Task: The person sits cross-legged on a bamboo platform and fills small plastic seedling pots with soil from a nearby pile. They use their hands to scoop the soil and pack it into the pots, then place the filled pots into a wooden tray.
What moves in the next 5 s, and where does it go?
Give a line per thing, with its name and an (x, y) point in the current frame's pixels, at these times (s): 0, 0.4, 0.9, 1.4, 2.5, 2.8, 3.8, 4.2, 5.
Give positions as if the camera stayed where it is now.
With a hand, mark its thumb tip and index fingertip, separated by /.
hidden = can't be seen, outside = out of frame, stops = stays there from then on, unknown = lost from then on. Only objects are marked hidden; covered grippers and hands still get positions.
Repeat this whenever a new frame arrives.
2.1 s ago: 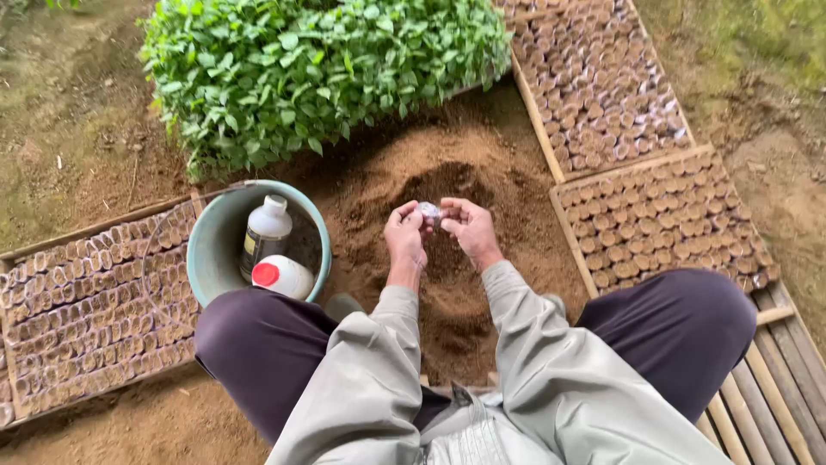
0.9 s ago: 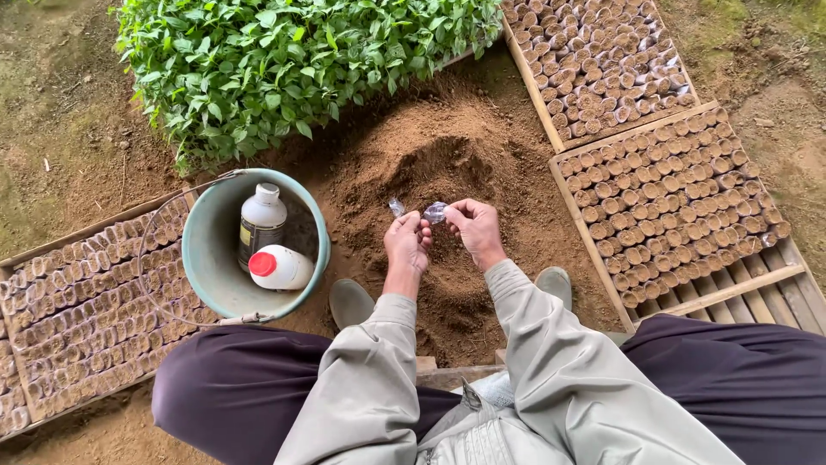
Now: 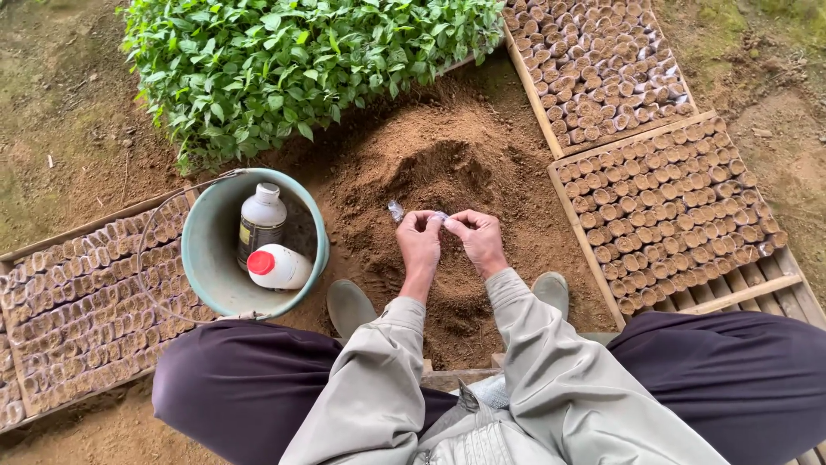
left hand: (439, 216)/(436, 213) (440, 222)/(442, 211) (445, 228)/(444, 210) (447, 222)/(446, 219) (425, 218)/(428, 225) (444, 234)/(442, 228) (438, 214)/(440, 221) (437, 217)/(438, 226) (428, 215)/(434, 222)
right hand: (443, 220)/(445, 218) (442, 217)/(444, 216) (453, 212)/(455, 210) (453, 215)/(455, 216) (455, 217)/(454, 220) (457, 209)/(457, 216) (440, 217)/(441, 225) (451, 212)/(449, 213) (445, 220)/(450, 203)

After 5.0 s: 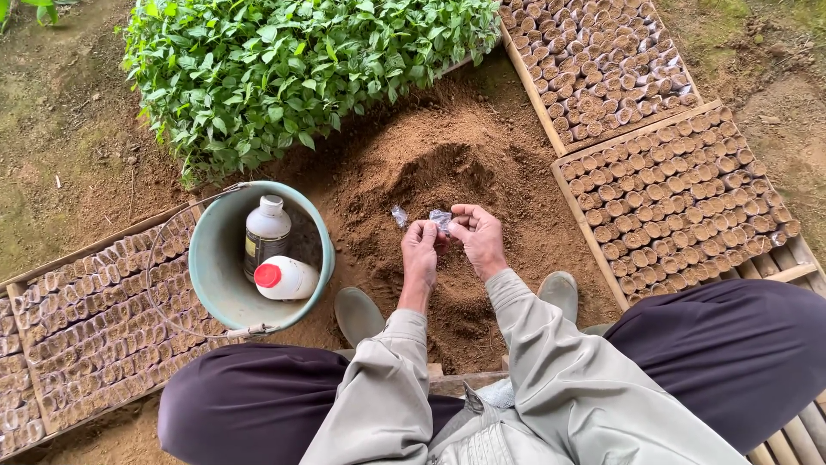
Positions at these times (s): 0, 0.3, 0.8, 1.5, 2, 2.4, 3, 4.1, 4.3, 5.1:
small clear plastic seedling pot: (441, 221) (441, 219) (434, 217) (433, 222) (407, 207) (407, 198) (426, 181) (426, 192) (427, 195) (443, 196)
left hand: (431, 221)/(436, 227) (423, 222)/(427, 218) (438, 222)/(422, 210) (430, 226)/(432, 226) (399, 209)/(399, 207) (399, 203)/(399, 200) (422, 185)/(426, 182) (422, 191)/(429, 189) (422, 196)/(428, 195) (444, 198)/(449, 198)
right hand: (448, 225)/(452, 207) (452, 220)/(457, 203) (450, 221)/(452, 201) (443, 222)/(440, 218) (425, 167)/(425, 158) (431, 175)/(425, 177) (437, 180)/(434, 176) (435, 183)/(429, 179) (437, 186)/(430, 183) (454, 188)/(447, 184)

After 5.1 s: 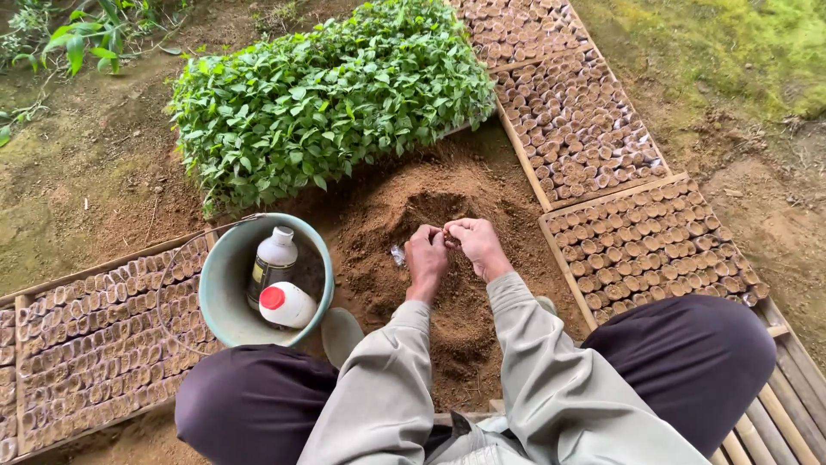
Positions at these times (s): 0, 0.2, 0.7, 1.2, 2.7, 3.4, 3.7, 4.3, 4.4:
small clear plastic seedling pot: (440, 234) (437, 224) (434, 216) (425, 215) (429, 217) (425, 223) (425, 222) (430, 227) (430, 228)
left hand: (442, 235)/(446, 236) (433, 222)/(435, 221) (429, 215)/(432, 213) (421, 213)/(426, 215) (429, 228)/(421, 224) (422, 230)/(423, 229) stops
right hand: (451, 228)/(444, 224) (449, 217)/(442, 214) (438, 214)/(439, 214) (426, 212)/(428, 209) (429, 210)/(430, 213) (434, 213)/(433, 213) (430, 216)/(427, 217) (440, 222)/(440, 220) (442, 228)/(442, 227)

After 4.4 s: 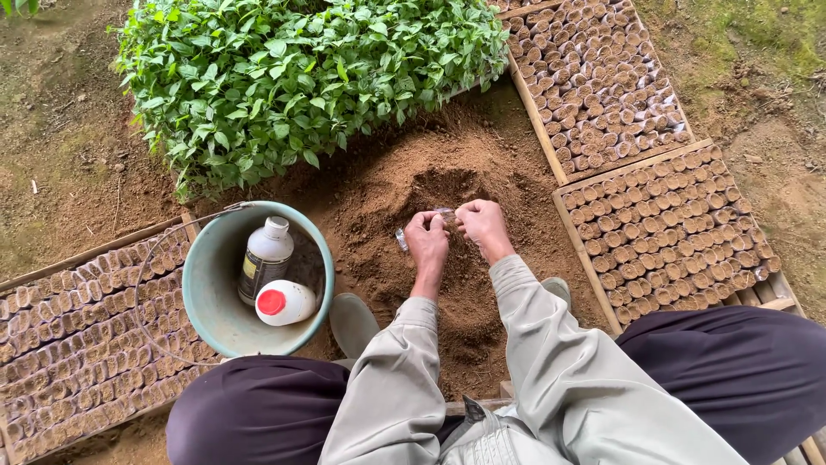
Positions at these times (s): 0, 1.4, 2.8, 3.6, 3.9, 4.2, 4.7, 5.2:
left hand: (437, 218)/(440, 215) (427, 214)/(429, 213) (414, 212)/(427, 209) (417, 212)/(426, 210) stops
right hand: (456, 213)/(456, 211) (458, 219)/(452, 205) (450, 204)/(448, 203) stops

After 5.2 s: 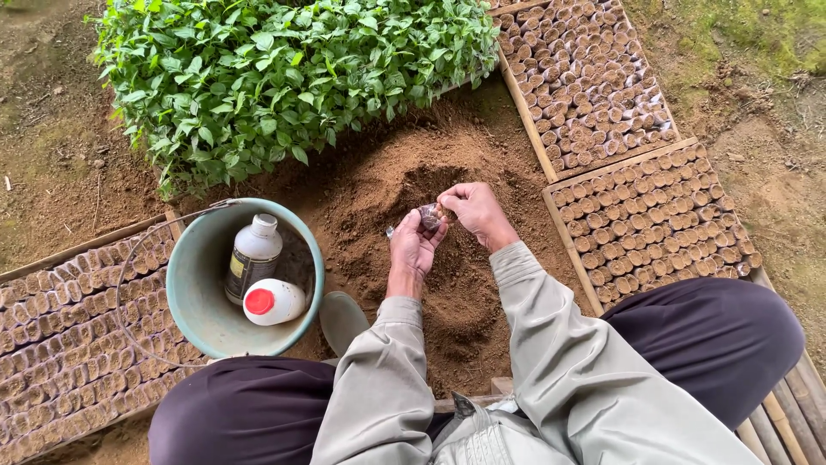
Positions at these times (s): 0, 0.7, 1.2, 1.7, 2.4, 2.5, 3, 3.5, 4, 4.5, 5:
small clear plastic seedling pot: (430, 217) (431, 216) (433, 216) (435, 216) (437, 214) (440, 211) (433, 213) (435, 217) (414, 223) (419, 217) (430, 220)
left hand: (414, 211)/(425, 210) (415, 211)/(426, 210) (420, 210)/(432, 206) (421, 210)/(431, 206) (427, 208)/(435, 207) (428, 211)/(432, 211) (433, 211)/(436, 202) (433, 215)/(435, 208) (404, 219)/(407, 211) (410, 213)/(410, 208) (425, 218)/(421, 207)
right hand: (442, 198)/(437, 196) (444, 199)/(438, 197) (448, 201)/(441, 197) (450, 205)/(440, 202) (443, 210)/(444, 213) (445, 208)/(447, 211) (458, 214)/(450, 206) (439, 225)/(436, 222) (435, 233)/(439, 206) (443, 221)/(445, 219) (442, 205)/(438, 202)

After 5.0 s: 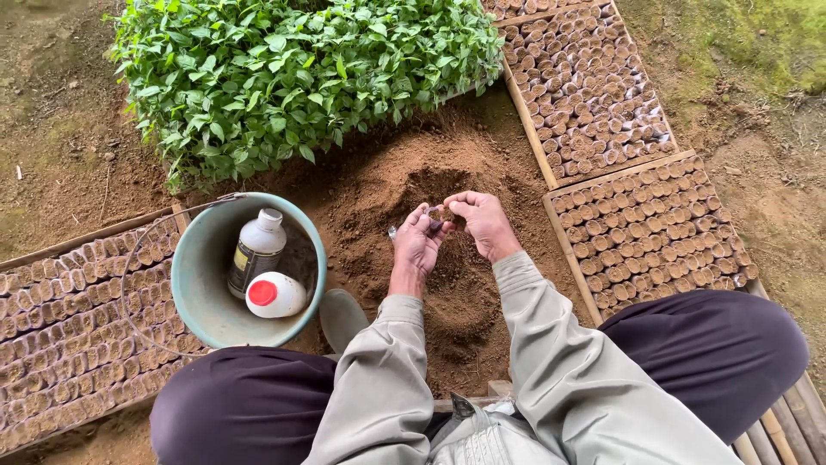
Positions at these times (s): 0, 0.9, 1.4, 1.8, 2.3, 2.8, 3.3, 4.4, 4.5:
right hand: (447, 204)/(443, 201) (448, 203)/(442, 199) (454, 207)/(446, 199) (443, 219)/(440, 218) (453, 207)/(453, 203) (436, 234)/(437, 223) (447, 201)/(447, 200) (454, 200)/(444, 194) (455, 201)/(444, 197)

